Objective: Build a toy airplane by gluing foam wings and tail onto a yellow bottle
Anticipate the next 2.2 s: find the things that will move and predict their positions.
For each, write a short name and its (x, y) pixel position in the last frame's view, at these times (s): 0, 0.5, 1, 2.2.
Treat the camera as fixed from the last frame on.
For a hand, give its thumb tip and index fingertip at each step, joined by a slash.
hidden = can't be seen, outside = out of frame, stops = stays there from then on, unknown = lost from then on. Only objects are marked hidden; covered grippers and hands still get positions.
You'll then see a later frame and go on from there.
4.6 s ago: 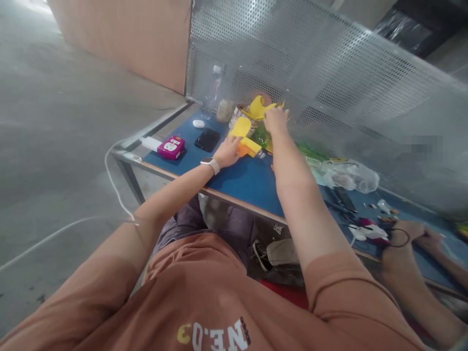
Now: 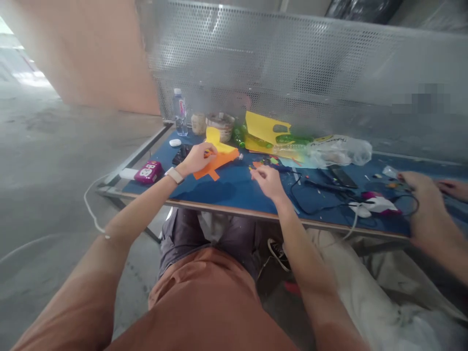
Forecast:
yellow-handled scissors: (256, 169) (255, 167) (257, 173) (223, 167)
orange foam strip: (216, 164) (222, 155) (218, 158) hidden
left hand: (212, 156)/(214, 155) (218, 149)/(216, 149) (217, 148)/(211, 156) unknown
right hand: (248, 167)/(252, 181) (255, 178)/(259, 173) (248, 169)/(265, 172) (208, 154)/(216, 172)

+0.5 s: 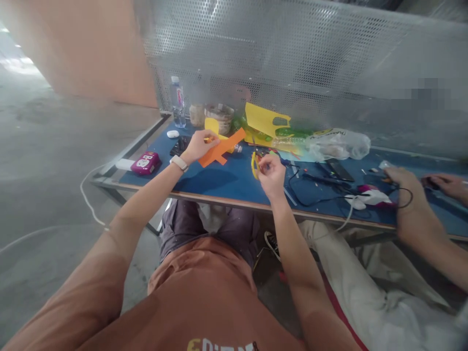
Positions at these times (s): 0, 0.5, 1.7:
yellow-handled scissors: (255, 160) (257, 166) (222, 159)
right hand: (254, 171)/(259, 166) (248, 161)/(265, 165) (208, 146)/(216, 164)

